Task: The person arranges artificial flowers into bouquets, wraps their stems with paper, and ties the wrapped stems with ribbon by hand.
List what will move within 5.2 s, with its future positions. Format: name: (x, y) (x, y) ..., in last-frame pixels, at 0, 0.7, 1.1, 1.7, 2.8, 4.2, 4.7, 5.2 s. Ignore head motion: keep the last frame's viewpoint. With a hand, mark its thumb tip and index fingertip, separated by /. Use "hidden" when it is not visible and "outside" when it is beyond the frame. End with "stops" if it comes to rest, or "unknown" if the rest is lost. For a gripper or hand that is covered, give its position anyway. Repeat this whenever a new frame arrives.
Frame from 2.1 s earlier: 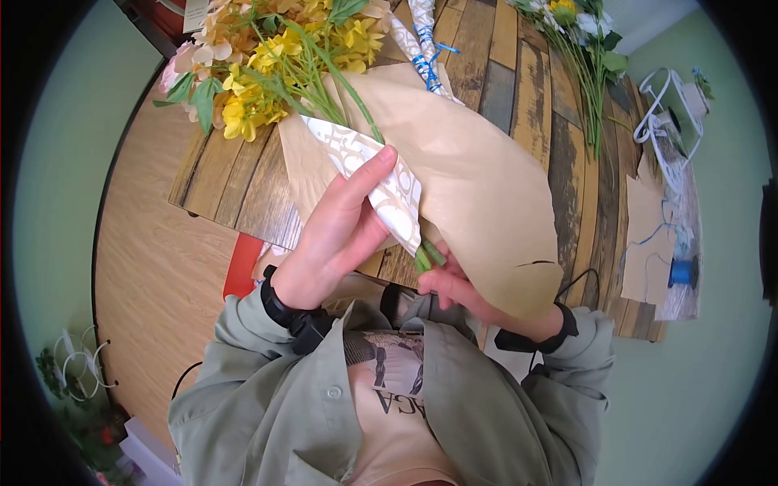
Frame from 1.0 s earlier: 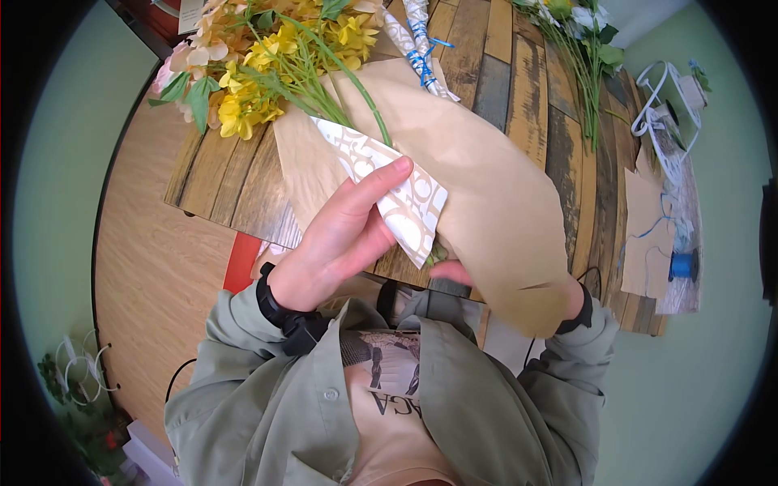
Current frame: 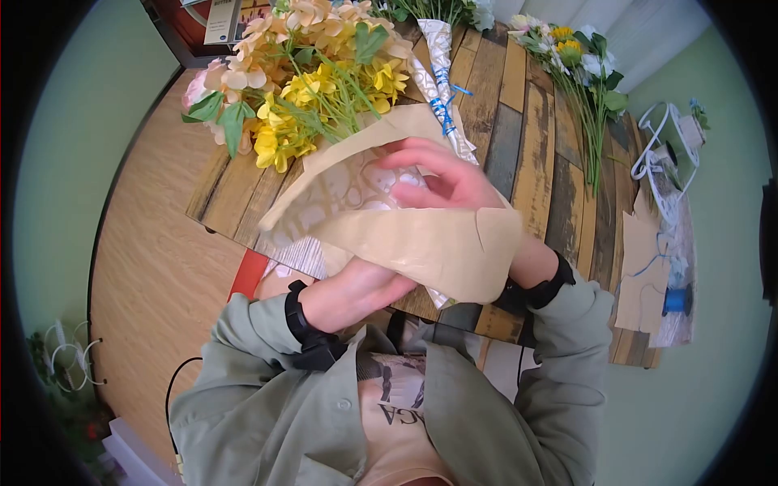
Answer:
yellow and peach flower bunch: (310, 97) (308, 65) (317, 79) (333, 89) (311, 54) (349, 67) (360, 64) (352, 70)
white patterned wrapping paper with tan back: (407, 219) (443, 235) (447, 212) (456, 218) (423, 216) (479, 179) (470, 204) (472, 193)
left hand: (422, 223)/(435, 216) (355, 245)/(374, 225) (395, 101)/(452, 104) (429, 102)/(450, 121) (402, 103)/(397, 97) (441, 165)/(458, 144) (434, 180)/(443, 171) (442, 208)/(451, 200)
right hand: (406, 188)/(396, 156) (420, 194)/(407, 191) (436, 187)/(426, 183) (438, 197)/(433, 200) (430, 195)/(423, 193) (558, 232)/(564, 210) (494, 172)/(476, 178) (487, 167)/(494, 189)

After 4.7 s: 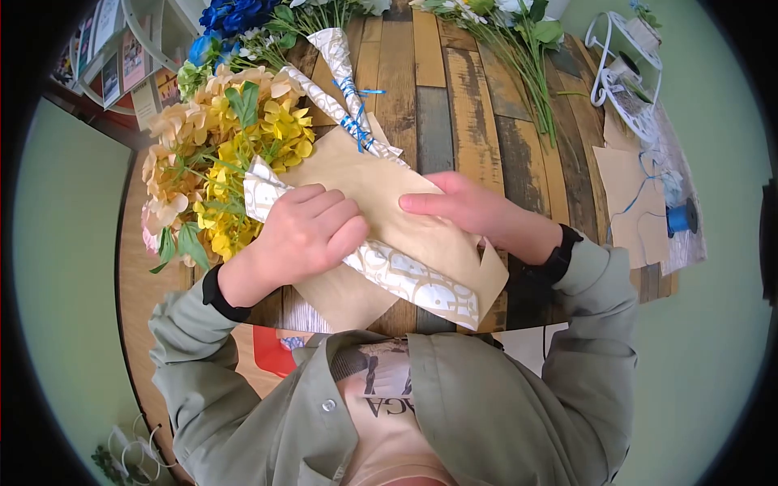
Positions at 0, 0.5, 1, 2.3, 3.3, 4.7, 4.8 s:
yellow and peach flower bunch: (225, 170) (229, 168) (221, 175) (195, 169) (220, 173) (236, 173) (237, 175)
white patterned wrapping paper with tan back: (389, 243) (391, 226) (380, 221) (343, 236) (371, 231) (378, 252) (377, 252)
left hand: (343, 237)/(343, 230) (364, 256)/(366, 248) (368, 268)/(373, 246) (265, 241)/(272, 230) (366, 239)/(371, 214) (353, 242)/(356, 234) (354, 243)/(357, 232)
right hand: (405, 197)/(395, 204) (401, 189)/(420, 204) (400, 183)/(409, 195) (361, 234)/(370, 237) (424, 242)/(422, 232) (393, 241)/(398, 260) (398, 242)/(401, 258)

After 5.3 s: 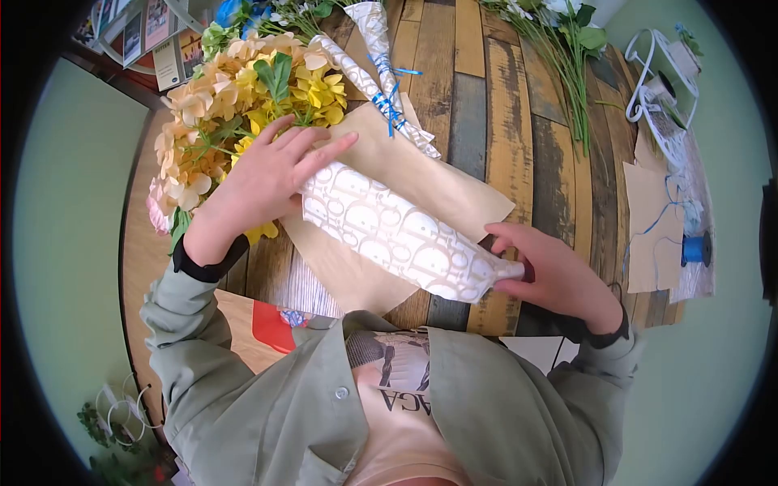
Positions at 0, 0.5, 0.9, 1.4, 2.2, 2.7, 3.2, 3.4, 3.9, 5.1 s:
yellow and peach flower bunch: (243, 128) (272, 121) (287, 103) (290, 112) (216, 147) (216, 147) (216, 147) (234, 132) (244, 135) (205, 173)
white patterned wrapping paper with tan back: (401, 233) (432, 199) (500, 184) (658, 184) (409, 180) (382, 169) (418, 145) (433, 146) (410, 141) (423, 235)
left hand: (306, 191)/(352, 137) (303, 185)/(346, 120) (304, 176)/(351, 112) (328, 179)/(362, 132) (354, 162)/(366, 139) (340, 195)/(348, 193) (341, 204)/(354, 166) (351, 172)/(371, 142) (341, 145)/(360, 123) (317, 216)/(333, 214)
right hand: (498, 294)/(489, 235) (496, 208)/(497, 200) (573, 208)/(572, 204) (724, 211)/(720, 203) (422, 189)/(424, 148) (443, 191)/(429, 144) (441, 188)/(418, 147) (454, 193)/(432, 151) (494, 185)/(473, 142) (389, 207)/(380, 205)

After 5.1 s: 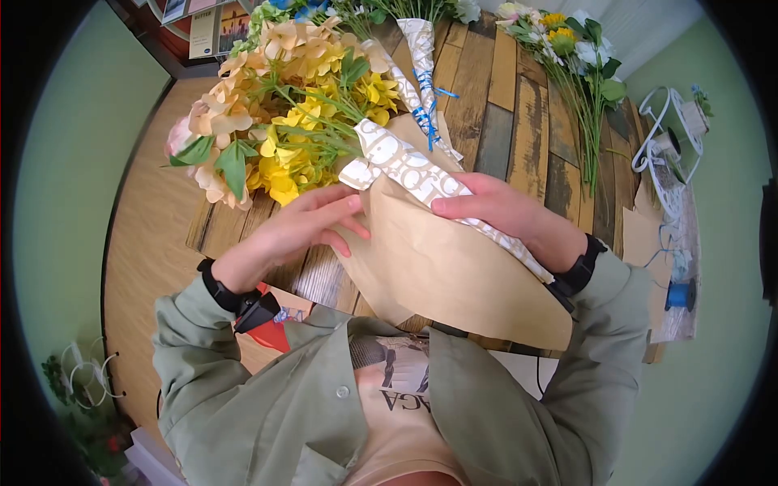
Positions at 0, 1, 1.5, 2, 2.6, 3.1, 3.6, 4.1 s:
yellow and peach flower bunch: (289, 122) (323, 119) (345, 117) (345, 117) (330, 113) (336, 116) (326, 110) (302, 121)
white patterned wrapping paper with tan back: (456, 237) (443, 228) (465, 228) (491, 204) (451, 215) (446, 224) (441, 230) (437, 231)
left hand: (359, 201)/(367, 206) (403, 211)/(449, 183) (403, 178)/(440, 154) (396, 173)/(444, 146) (401, 187)/(425, 155) (412, 258)/(416, 237) (370, 187)/(378, 184) (364, 172)/(390, 168)
right hand: (432, 205)/(417, 204) (437, 225)/(420, 217) (513, 298)/(531, 251) (545, 223)/(529, 218) (469, 245)/(460, 218) (469, 242)/(449, 235) (468, 247)/(446, 233) (456, 240)/(436, 234)

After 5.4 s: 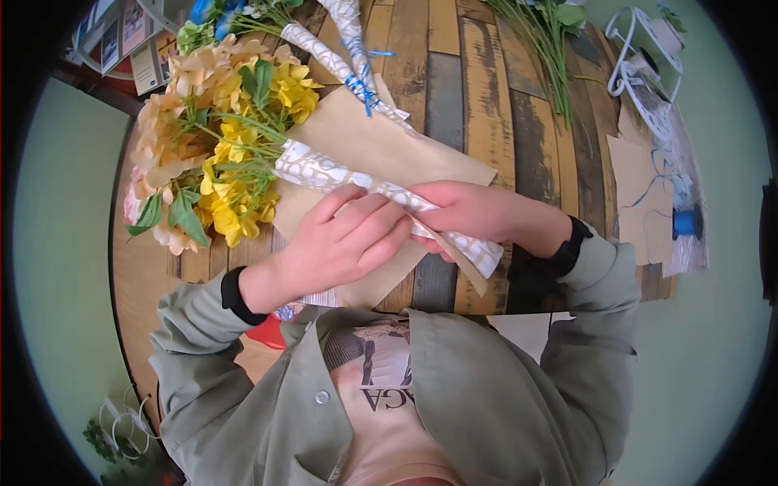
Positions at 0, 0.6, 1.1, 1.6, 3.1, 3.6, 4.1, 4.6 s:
yellow and peach flower bunch: (225, 146) (232, 144) (231, 147) (224, 155) (206, 143) (209, 145) (205, 148) (210, 145)
white patterned wrapping paper with tan back: (389, 204) (394, 215) (380, 225) (374, 222) (365, 188) (361, 193) (363, 192) (376, 202)
left hand: (382, 243)/(405, 221) (374, 244)/(387, 241) (357, 265)/(363, 262) (350, 268)/(355, 260) (306, 190)/(288, 180) (278, 201)/(277, 185) (272, 153)/(260, 151) (335, 195)/(339, 174)
right hand: (411, 225)/(400, 230) (421, 243)/(413, 223) (413, 244)/(422, 227) (408, 230)/(405, 199) (432, 215)/(423, 190) (432, 226)/(428, 203) (436, 225)/(436, 212) (427, 232)/(428, 205)

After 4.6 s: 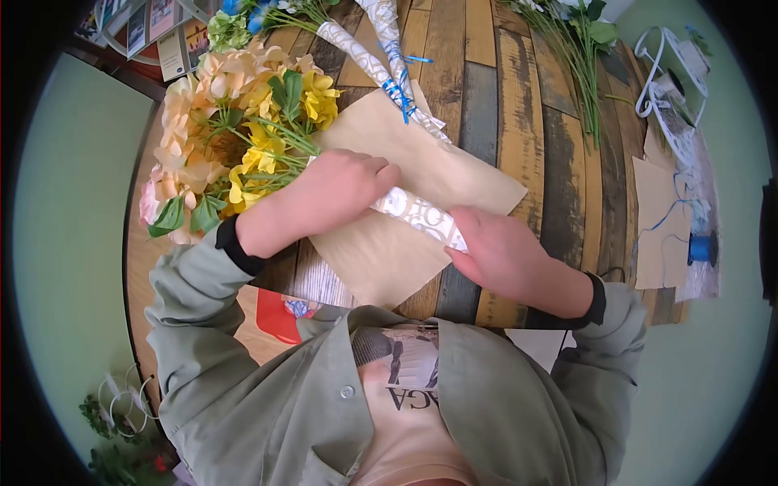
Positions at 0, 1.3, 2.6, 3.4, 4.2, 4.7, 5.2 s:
yellow and peach flower bunch: (246, 140) (255, 153) (258, 154) (244, 150) (244, 146) (245, 159) (239, 162)
white patterned wrapping paper with tan back: (411, 210) (427, 224) (406, 217) (408, 223) (394, 212) (396, 210) (396, 218)
left hand: (370, 199)/(375, 180) (398, 221)/(426, 197) (389, 258)/(404, 253) (397, 234)/(403, 212) (386, 201)/(397, 169) (378, 250)/(401, 230) (390, 248)/(432, 229)
right hand: (459, 244)/(461, 217) (457, 217)/(450, 213) (438, 232)/(444, 215) (438, 211)/(444, 202) (407, 202)/(422, 191) (406, 198)/(419, 188) (406, 205)/(413, 195)

